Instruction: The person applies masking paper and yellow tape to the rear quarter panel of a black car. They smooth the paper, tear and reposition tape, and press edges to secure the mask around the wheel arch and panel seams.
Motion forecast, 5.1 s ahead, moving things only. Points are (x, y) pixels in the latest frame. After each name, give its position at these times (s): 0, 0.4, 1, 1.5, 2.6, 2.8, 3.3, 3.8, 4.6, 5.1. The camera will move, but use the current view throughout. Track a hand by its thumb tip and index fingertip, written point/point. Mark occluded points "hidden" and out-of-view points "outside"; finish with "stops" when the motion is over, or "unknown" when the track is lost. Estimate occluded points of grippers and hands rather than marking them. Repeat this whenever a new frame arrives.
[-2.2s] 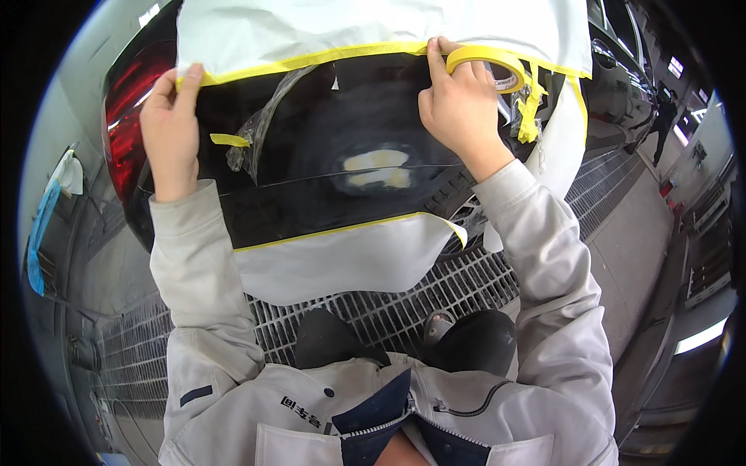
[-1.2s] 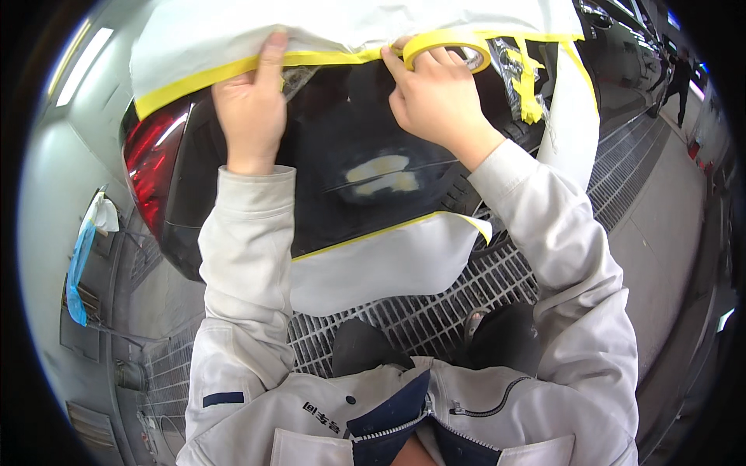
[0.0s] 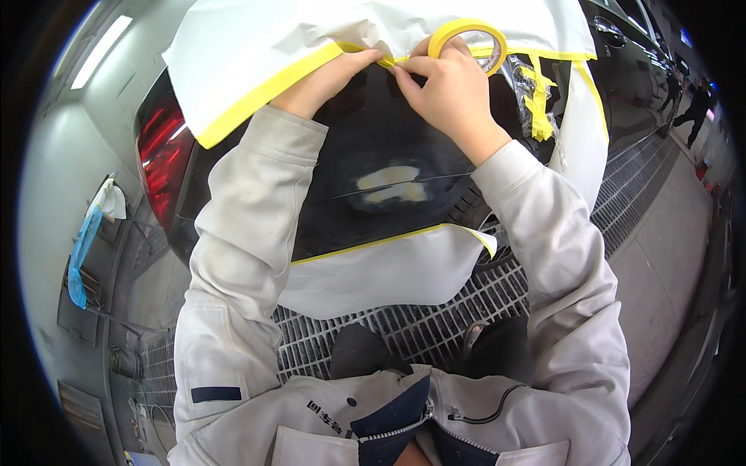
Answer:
yellow masking tape roll: (469, 47) (471, 32) (469, 31) (444, 21) (423, 27) (415, 23) (445, 7) (438, 8) (441, 41) (443, 39)
large white masking paper sheet with yellow edge: (356, 21) (345, 20) (345, 32) (336, 37) (322, 53) (318, 54) (330, 49) (332, 41) (323, 50) (324, 44)
left hand: (378, 52)/(370, 46) (370, 42)/(364, 31) (313, 44)/(306, 37) (270, 92)/(260, 81) (255, 135)/(207, 134) (330, 144)/(298, 95) (329, 167)/(305, 118) (321, 106)/(298, 61) (235, 158)/(217, 165) (246, 156)/(236, 169)
right hand: (400, 70)/(406, 63) (394, 58)/(408, 53) (393, 50)/(402, 48) (386, 56)/(373, 30) (344, 80)/(370, 37) (342, 79)/(366, 35) (380, 56)/(400, 37) (382, 62)/(397, 39) (384, 86)/(371, 72) (387, 83)/(373, 69)

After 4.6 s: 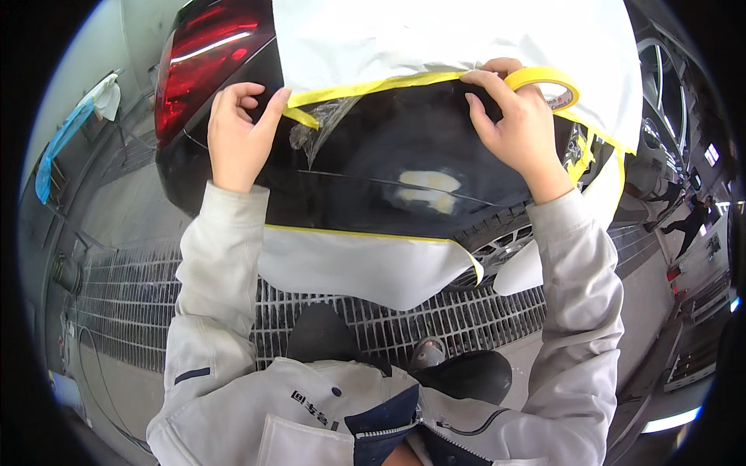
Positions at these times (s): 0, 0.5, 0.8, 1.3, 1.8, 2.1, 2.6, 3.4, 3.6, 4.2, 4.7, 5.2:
yellow masking tape roll: (543, 89) (544, 87) (537, 87) (539, 72) (539, 71) (534, 67) (523, 61) (528, 57) (528, 55) (529, 63) stops
large white masking paper sheet with yellow edge: (437, 35) (439, 29) (440, 26) (496, 29) (448, 38) (458, 35) (450, 37) (424, 47) (427, 44) (424, 50) (417, 53) (415, 50)
left hand: (284, 93)/(258, 92) (295, 96)/(276, 105) (296, 78)/(292, 93) outside (307, 92)/(278, 60) (421, 84)/(423, 78) (406, 84)/(404, 75) (395, 74)/(376, 64) (400, 86)/(390, 69) (388, 82)/(382, 80) (380, 84)/(364, 75) (382, 86)/(373, 75)
right hand: (472, 97)/(469, 79) (475, 95)/(470, 76) (466, 92)/(465, 75) (471, 73)/(472, 63) (473, 79)/(469, 70) (467, 77)/(468, 69) (451, 79)/(455, 69) (442, 69)/(463, 64) (441, 75)/(464, 68) (435, 71)/(467, 70) (426, 80)/(469, 70) (421, 78)/(466, 62)

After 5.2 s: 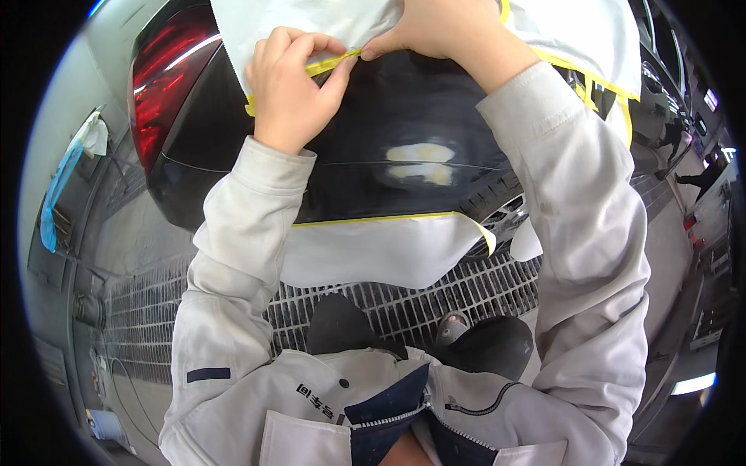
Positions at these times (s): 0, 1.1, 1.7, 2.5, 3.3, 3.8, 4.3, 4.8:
yellow masking tape roll: (505, 9) (522, 6) (513, 5) (519, 4) (516, 51) (488, 224) (452, 269) (448, 272)
large white masking paper sheet with yellow edge: (373, 19) (408, 0) outside (431, 1) (289, 51) stops
left hand: (349, 64)/(336, 55) (291, 106)/(265, 52) (416, 49)/(405, 37) (423, 18)/(401, 4) (415, 26)/(407, 6) (457, 209)/(474, 199) (440, 271)/(426, 265) (425, 272)/(426, 267)
right hand: (387, 47)/(434, 22) (448, 38)/(483, 35) (448, 43)/(462, 27) (454, 24)/(472, 22) (492, 44)/(493, 21) (520, 235)/(499, 175) (463, 272)/(471, 278) (455, 277)/(460, 282)

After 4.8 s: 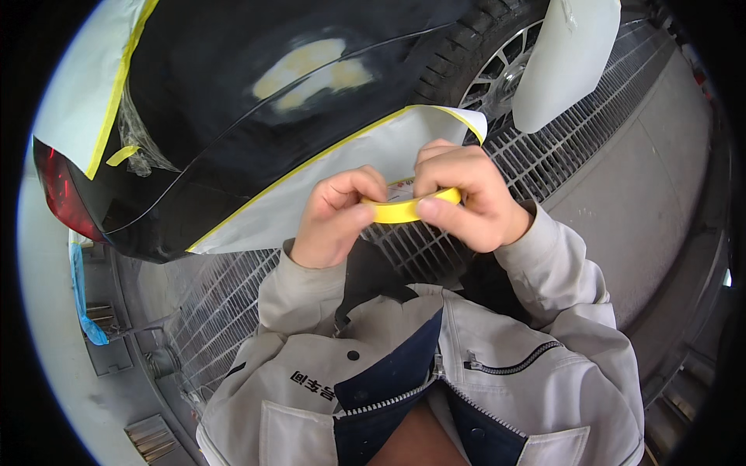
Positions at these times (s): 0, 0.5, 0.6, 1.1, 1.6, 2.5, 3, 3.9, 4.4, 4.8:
yellow masking tape roll: (408, 203) (415, 187) (418, 198) (408, 183) (411, 213) (416, 153) (413, 159) (549, 54) outside hidden
strip of yellow masking tape: hidden hidden hidden hidden hidden hidden (375, 176) (511, 54) outside hidden
left hand: (376, 212)/(379, 203) (400, 212)/(401, 196) (391, 212)/(394, 196) (400, 214)/(397, 193) (404, 227)/(381, 217) (360, 195)/(347, 177) (358, 185)/(352, 181) (355, 92)/(337, 80) outside outside
right hand: (414, 211)/(430, 210) (411, 207)/(428, 202) (424, 206)/(433, 206) (413, 213)/(418, 202) (427, 215)/(430, 214) (404, 181)/(403, 166) (391, 172)/(388, 151) (577, 65)/(557, 55) (389, 2)/outside unknown

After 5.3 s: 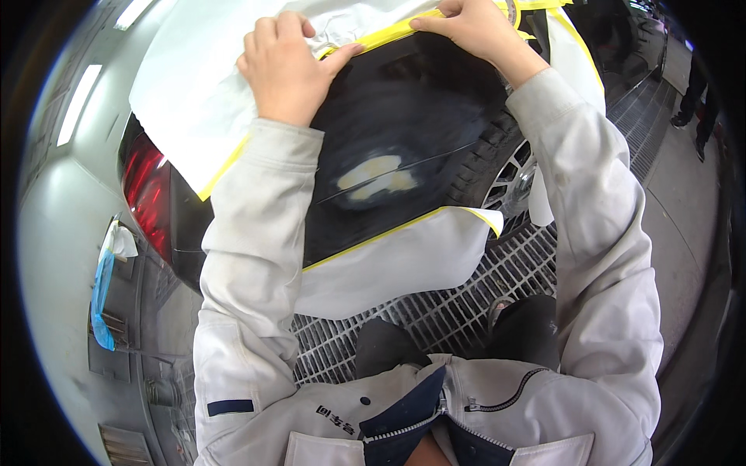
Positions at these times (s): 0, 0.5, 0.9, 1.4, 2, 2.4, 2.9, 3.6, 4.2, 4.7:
yellow masking tape roll: (509, 14) (578, 17) (618, 55) (673, 127) (535, 303) (563, 237) (487, 230) (514, 226) (537, 202) (524, 210)
narrow white masking paper sheet with yellow edge: (575, 64) (575, 64) (570, 122) (622, 155) (502, 319) (476, 340) (502, 361) (497, 384) (413, 373) (428, 334)
strip of yellow masking tape: (387, 35) (372, 42) (372, 42) (372, 42) hidden hidden hidden hidden hidden hidden
left hand: (341, 43)/(310, 27) (448, 93)/(422, 35) (476, 76)/(462, 22) (485, 69)/(473, 19) (457, 311)/(469, 305) (429, 372)/(427, 364) (422, 416)/(436, 413) (358, 370)/(393, 340) (451, 308)/(481, 268) (428, 284)/(438, 249)
right hand: (420, 16)/(446, 18) (509, 14)/(530, 19) (573, 49)/(580, 46) (649, 129)/(653, 127) (518, 359)/(513, 343) (546, 246)/(538, 247) (460, 228)/(461, 243) (523, 237)/(522, 240) (525, 211)/(524, 213) (542, 219)/(537, 213)

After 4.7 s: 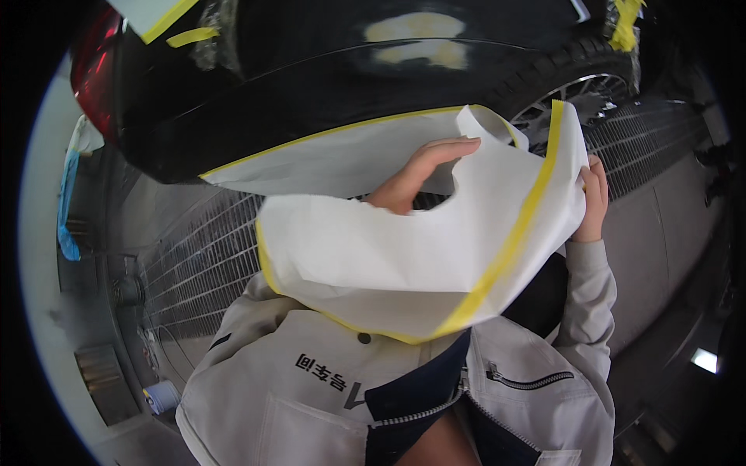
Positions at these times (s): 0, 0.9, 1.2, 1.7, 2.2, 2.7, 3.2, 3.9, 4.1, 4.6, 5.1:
yellow masking tape roll: (573, 150) (545, 153) (568, 133) (654, 177) (714, 230) (721, 277) (606, 184) hidden hidden hidden hidden
narrow white masking paper sheet with yellow edge: (431, 250) (413, 282) (386, 290) (481, 202) (527, 216) (550, 214) (508, 214) (530, 133) (527, 134) (520, 128) (518, 117)
left hand: (465, 196)/(485, 156) (413, 240)/(435, 225) (401, 239)/(415, 213) (332, 143)/(347, 137) (408, 188)/(404, 125) (437, 186)/(431, 173) (469, 177)/(471, 162) (470, 121)/(460, 122) (459, 106)/(448, 107) (454, 100)/(448, 98) (454, 91)/(445, 90)
right hand: (582, 167)/(576, 158) (518, 169)/(521, 172) (549, 146)/(546, 143) (684, 215)/(681, 204) (713, 260)/(715, 242) unknown

